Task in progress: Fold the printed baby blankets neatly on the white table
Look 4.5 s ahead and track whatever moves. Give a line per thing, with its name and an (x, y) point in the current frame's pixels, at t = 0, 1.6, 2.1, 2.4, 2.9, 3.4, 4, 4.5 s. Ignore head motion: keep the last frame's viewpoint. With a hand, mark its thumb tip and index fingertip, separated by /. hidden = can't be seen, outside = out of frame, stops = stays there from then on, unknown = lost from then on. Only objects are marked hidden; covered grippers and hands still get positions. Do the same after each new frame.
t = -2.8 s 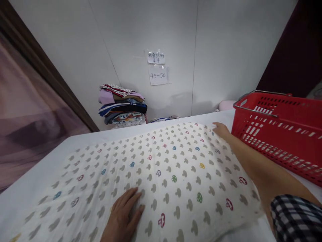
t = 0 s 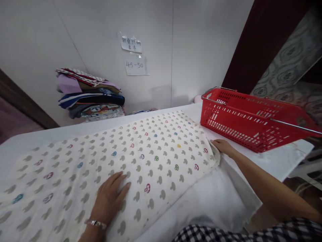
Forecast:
white mushroom-print baby blanket: (116, 158) (126, 168) (147, 156) (139, 156) (135, 163) (145, 153) (141, 154) (136, 155)
left hand: (127, 184)/(127, 177) (125, 184)/(124, 175) (97, 185)/(93, 177) (77, 176)/(71, 172) (75, 171)/(67, 168) (114, 142)/(110, 137) (108, 139)/(103, 136) (105, 137)/(99, 134)

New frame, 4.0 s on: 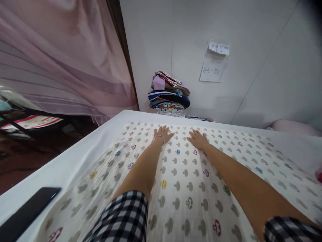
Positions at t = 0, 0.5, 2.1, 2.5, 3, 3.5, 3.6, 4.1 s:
white mushroom-print baby blanket: (197, 165) (194, 164) (184, 162) (186, 160) (182, 165) (191, 176) (192, 176) (185, 156)
left hand: (173, 133)/(169, 128) (173, 131)/(167, 126) (177, 144)/(174, 136) (177, 144)/(172, 134) (189, 211)/(190, 190) outside/(183, 231) outside outside
right hand: (188, 137)/(189, 133) (184, 146)/(185, 139) (275, 163)/(282, 160) (302, 188)/(306, 181) outside outside outside outside

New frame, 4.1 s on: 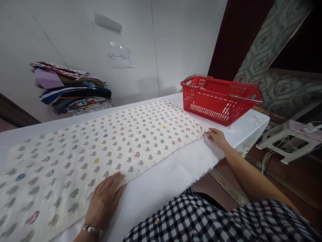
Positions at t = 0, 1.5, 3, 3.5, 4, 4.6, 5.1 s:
white mushroom-print baby blanket: (111, 138) (111, 141) (113, 146) (113, 147) (114, 147) (111, 145) (112, 148)
left hand: (123, 187)/(124, 177) (127, 185)/(128, 179) (129, 170)/(132, 168) (131, 176)/(132, 176) (131, 177)/(134, 176) (128, 178)/(131, 179) (134, 177)/(136, 177)
right hand: (208, 132)/(207, 129) (205, 131)/(204, 128) (175, 145)/(173, 145) (175, 150)/(174, 150) (177, 151)/(175, 152) (178, 148)/(175, 149) (177, 150)/(172, 151)

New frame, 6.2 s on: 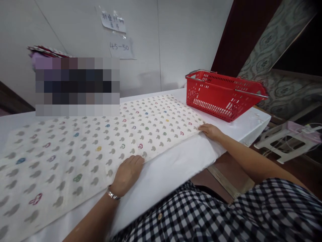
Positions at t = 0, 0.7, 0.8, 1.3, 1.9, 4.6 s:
white mushroom-print baby blanket: (113, 131) (118, 136) (117, 136) (116, 137) (116, 140) (119, 140)
left hand: (142, 163)/(142, 166) (147, 165)/(144, 168) (146, 166)/(144, 168) (144, 166)/(144, 169) (151, 168)/(145, 171) (149, 167)/(145, 170)
right hand: (202, 131)/(197, 130) (165, 135)/(162, 129) (162, 136)/(159, 129) (147, 121)/(146, 119) (137, 113)/(140, 109) (158, 111)/(158, 109)

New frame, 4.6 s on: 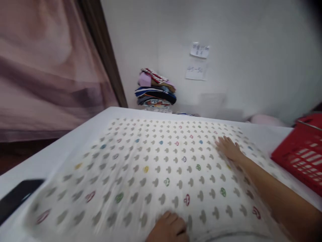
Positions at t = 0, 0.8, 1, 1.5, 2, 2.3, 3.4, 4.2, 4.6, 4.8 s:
white mushroom-print baby blanket: (166, 161) (173, 154) (165, 158) (157, 167) (151, 167) (140, 170) (146, 155) (145, 152) (144, 154) (143, 156)
left hand: (190, 241)/outside outside outside/(112, 238) (48, 220)/(42, 213) (32, 216)/(40, 212) (26, 213)/(35, 217) (16, 224)/(25, 218) (17, 223)/(27, 218) (17, 226)/(27, 219) (18, 226)/(28, 219)
right hand: (219, 145)/(218, 141) (172, 203)/(164, 186) (166, 203)/(159, 185) (141, 206)/(138, 188) (114, 216)/(113, 195) (56, 228)/(68, 199) (105, 137)/(111, 137) (103, 135)/(109, 130) (100, 136)/(106, 130) (104, 137)/(110, 129)

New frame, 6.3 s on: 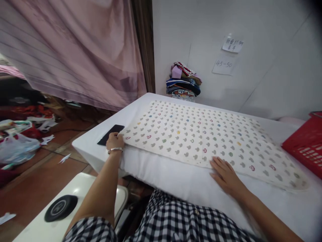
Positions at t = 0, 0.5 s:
left hand: (120, 135)/(119, 134) (156, 134)/(153, 128)
right hand: (211, 175)/(208, 161) (182, 147)/(179, 138)

